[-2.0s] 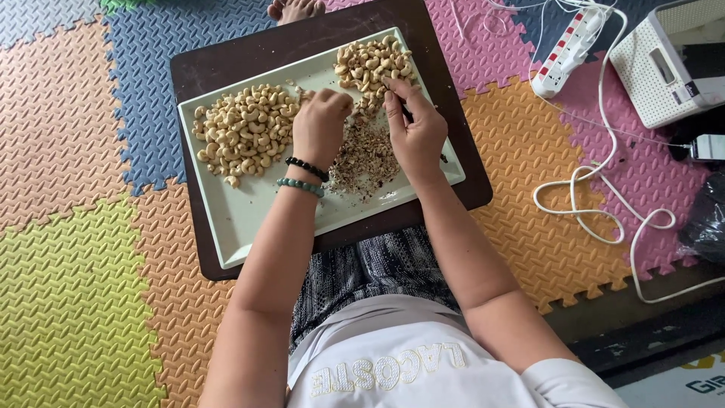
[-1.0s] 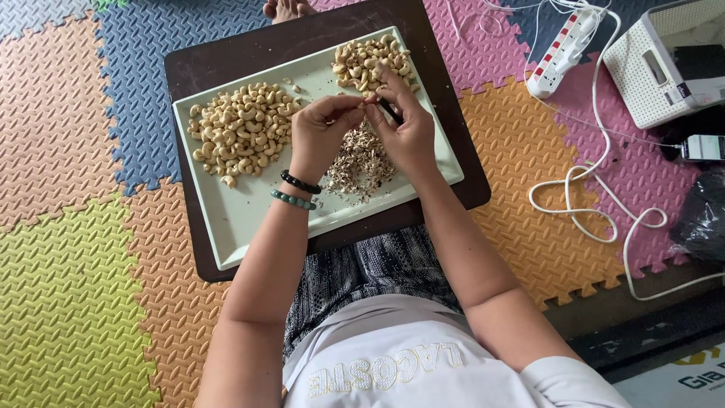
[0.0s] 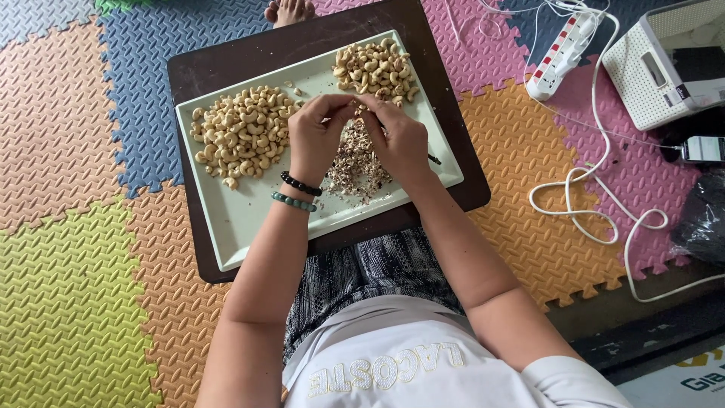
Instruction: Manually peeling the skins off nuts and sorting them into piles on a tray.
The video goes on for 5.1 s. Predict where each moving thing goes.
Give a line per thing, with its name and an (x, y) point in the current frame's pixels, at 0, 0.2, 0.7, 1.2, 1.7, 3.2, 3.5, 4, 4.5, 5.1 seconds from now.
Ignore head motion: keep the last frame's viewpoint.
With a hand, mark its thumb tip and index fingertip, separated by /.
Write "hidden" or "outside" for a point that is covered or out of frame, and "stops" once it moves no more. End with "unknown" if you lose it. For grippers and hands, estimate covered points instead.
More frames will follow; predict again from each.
left hand: (352, 105)/(350, 96) (351, 109)/(356, 103) (342, 106)/(350, 98) (342, 106)/(345, 98) (350, 108)/(348, 89) (351, 109)/(350, 95) (354, 113)/(352, 105) (355, 114)/(350, 113) (352, 115)/(347, 102) (353, 115)/(347, 98)

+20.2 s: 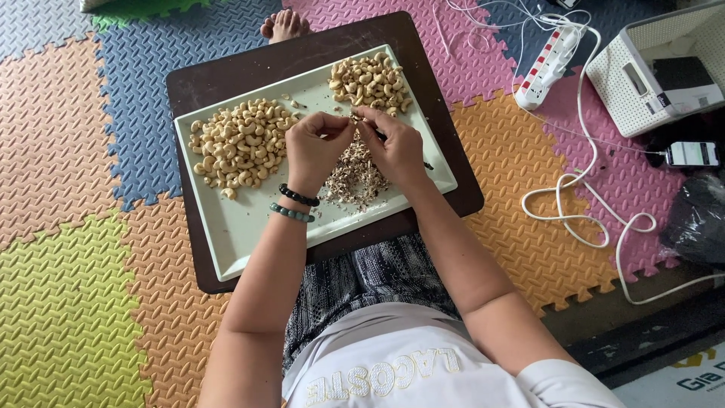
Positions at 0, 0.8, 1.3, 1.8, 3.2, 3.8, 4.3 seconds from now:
cashew nut: (353, 118) (337, 110) (352, 116) (353, 116) (349, 116) (344, 122) hidden
left hand: (352, 127)/(345, 123) (323, 109)/(337, 104) (342, 117)/(353, 116) (341, 115)/(350, 114) (341, 114)/(350, 118) (337, 116)/(348, 124) (307, 105)/(314, 110)
right hand: (358, 125)/(356, 111) (361, 126)/(357, 106) (360, 121)/(356, 108) (361, 123)/(360, 110) (361, 124)/(355, 111) (356, 132)/(351, 119) (376, 114)/(366, 102)

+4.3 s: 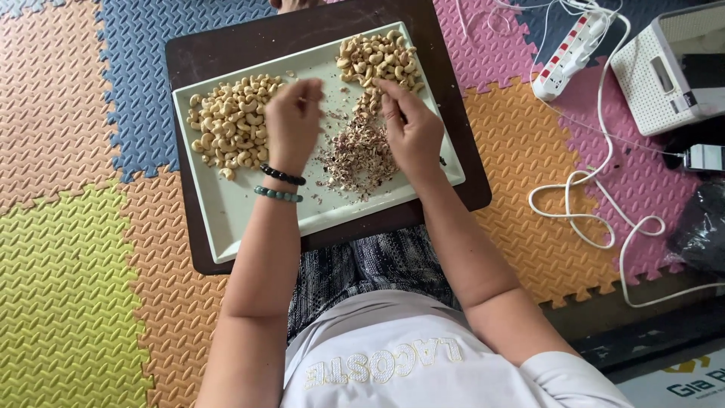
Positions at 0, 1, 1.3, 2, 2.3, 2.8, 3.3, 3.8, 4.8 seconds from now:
thin black peeling knife: (412, 127) (408, 127) (401, 128) (399, 130) (399, 128) (400, 129) (403, 132) (398, 135) (407, 123)
left hand: (316, 82)/(323, 88) (347, 103)/(350, 96) (356, 102)/(353, 88) (352, 108)/(352, 97) (348, 102)/(349, 96) (357, 103)/(350, 81) (359, 111)/(348, 82) (292, 82)/(296, 77) (352, 98)/(355, 86)
right hand: (388, 97)/(378, 83) (379, 103)/(377, 81) (371, 106)/(364, 97) (369, 110)/(360, 98) (368, 109)/(364, 98) (366, 108)/(360, 92) (365, 112)/(361, 108) (352, 124)/(350, 112) (381, 96)/(377, 78)

